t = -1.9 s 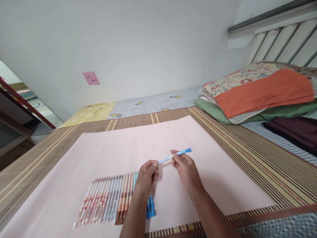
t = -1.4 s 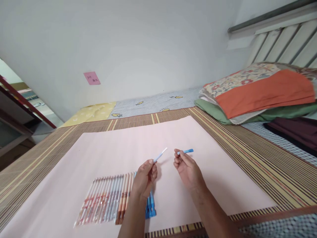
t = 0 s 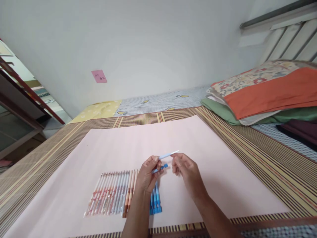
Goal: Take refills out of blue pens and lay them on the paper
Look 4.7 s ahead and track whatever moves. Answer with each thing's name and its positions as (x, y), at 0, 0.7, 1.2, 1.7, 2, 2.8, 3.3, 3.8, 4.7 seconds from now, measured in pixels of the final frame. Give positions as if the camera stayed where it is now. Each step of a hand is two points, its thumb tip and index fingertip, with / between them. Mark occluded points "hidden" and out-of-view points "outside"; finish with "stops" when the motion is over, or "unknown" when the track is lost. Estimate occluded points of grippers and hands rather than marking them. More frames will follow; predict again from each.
light blue pen front barrel: (164, 157) (160, 155) (154, 154) (157, 157) (158, 158) (162, 156) (163, 158) (160, 155) (162, 141)
blue pen rear barrel: (160, 168) (158, 165) (152, 165) (155, 168) (154, 168) (157, 168) (158, 169) (157, 169) (154, 167)
white pen refill: (172, 153) (172, 154) (175, 154) (174, 153) (172, 150) (164, 159) (164, 160) (161, 159) (158, 155)
left hand: (159, 157)/(159, 162) (156, 156)/(156, 154) (148, 155)/(148, 154) (151, 155)/(152, 155) (151, 155)/(153, 155) (158, 159)/(157, 155) (159, 159)/(159, 158) (159, 159)/(157, 155) (153, 156)/(152, 159)
right hand: (174, 156)/(171, 159) (181, 154)/(179, 153) (183, 156)/(181, 155) (183, 155)/(181, 155) (181, 153)/(179, 152) (171, 160)/(169, 161) (170, 160)/(171, 159) (167, 154)/(167, 154) (166, 141)/(164, 141)

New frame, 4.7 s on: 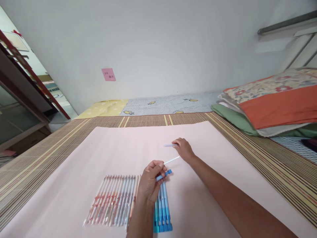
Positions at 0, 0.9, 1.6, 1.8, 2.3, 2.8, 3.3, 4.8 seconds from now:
white pen refill: (170, 161) (171, 162) (173, 164) (174, 167) (173, 149) (170, 147) (170, 146) (168, 146)
left hand: (164, 162)/(162, 165) (165, 162)/(164, 166) (168, 163)/(165, 168) (170, 164)/(166, 168) (162, 160)/(162, 160) stops
right hand: (174, 146)/(172, 145) (175, 145)/(172, 145) (182, 162)/(179, 164) (184, 166)/(181, 170) (181, 148)/(179, 150) (177, 147)/(177, 149) (179, 147)/(179, 147) (176, 170)/(173, 169)

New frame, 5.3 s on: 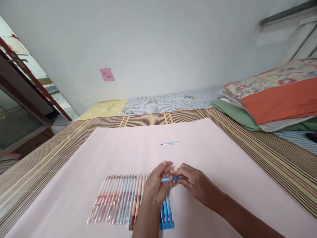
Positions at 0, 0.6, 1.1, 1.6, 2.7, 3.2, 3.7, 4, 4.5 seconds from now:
blue pen rear barrel: (170, 179) (176, 153) (172, 145) stops
left hand: (167, 159)/(171, 163) (155, 160)/(159, 159) (157, 161)/(160, 159) (157, 161)/(160, 160) (151, 160)/(153, 158) (146, 158)/(146, 161) (143, 195)/(143, 216) outside outside
right hand: (178, 178)/(176, 180) (181, 153)/(180, 154) (178, 146)/(177, 146) (177, 145)/(175, 146) (184, 146)/(181, 148) (201, 176)/(201, 181) outside outside outside

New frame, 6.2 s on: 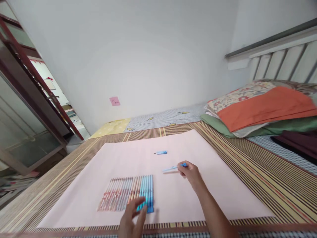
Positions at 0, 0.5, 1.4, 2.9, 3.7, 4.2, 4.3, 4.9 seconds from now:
light blue pen front barrel: (169, 169) (166, 169) (167, 169) (162, 164) (152, 160) (156, 162) (158, 163) (156, 161)
blue pen rear barrel: (182, 166) (178, 162) (179, 160) (182, 162) (158, 175) (161, 178) (164, 180) (163, 177)
white pen refill: hidden hidden hidden (166, 159) (155, 154) (161, 157) (164, 159) (165, 156)
left hand: (147, 197)/(146, 192) (166, 169)/(168, 174) (167, 166)/(166, 171) (158, 164)/(160, 167) (148, 161)/(152, 165) (154, 162)/(154, 167) (156, 163)/(156, 167) (154, 162)/(155, 162)
right hand: (177, 165)/(178, 168) (173, 161)/(173, 165) (171, 160)/(173, 167) (176, 159)/(178, 162) (154, 175)/(159, 184) (160, 176)/(165, 185) (167, 163)/(171, 171) (170, 150)/(173, 154)

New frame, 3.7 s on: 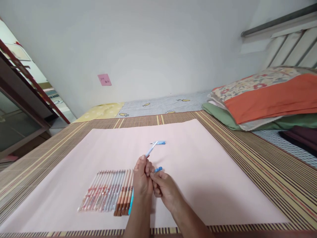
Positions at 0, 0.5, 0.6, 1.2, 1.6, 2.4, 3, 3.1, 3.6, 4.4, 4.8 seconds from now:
light blue pen front barrel: (149, 153) (153, 156) (156, 157) (153, 154) (156, 155) (159, 157) (160, 147) (160, 146) stops
blue pen rear barrel: (156, 171) (159, 175) (162, 177) (160, 173) (163, 175) (162, 174) stops
white pen refill: (154, 146) (160, 150) (164, 153) (164, 148) (158, 151) (156, 163) stops
left hand: (145, 155)/(148, 159) (151, 157)/(151, 161) (153, 157)/(154, 161) (151, 156)/(152, 155) (155, 156)/(156, 154) (155, 155)/(155, 156) (150, 157)/(151, 155) stops
right hand: (151, 172)/(155, 181) (159, 174)/(165, 184) (169, 158)/(172, 167) (172, 142)/(175, 146) (165, 150)/(168, 153) (166, 157)/(163, 159) (166, 146)/(163, 147) (165, 146)/(164, 147) (165, 145)/(164, 146) (165, 144)/(164, 147) (162, 147)/(161, 149)

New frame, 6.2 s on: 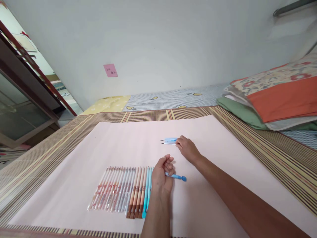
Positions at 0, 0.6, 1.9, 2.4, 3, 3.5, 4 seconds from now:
blue pen rear barrel: (177, 177) (179, 177) (181, 179) (177, 174) (178, 154) (172, 145) (172, 145)
left hand: (167, 156)/(168, 156) (168, 157)/(170, 156) (170, 156)/(172, 157) (162, 152)/(167, 154) (150, 152)/(157, 151) (155, 153)/(161, 152) (157, 154)/(163, 153)
right hand: (177, 143)/(177, 146) (177, 142)/(177, 145) (179, 143)/(180, 145) (177, 161)/(179, 165) (180, 155)/(179, 157) (176, 144)/(174, 146) (175, 143)/(174, 145)

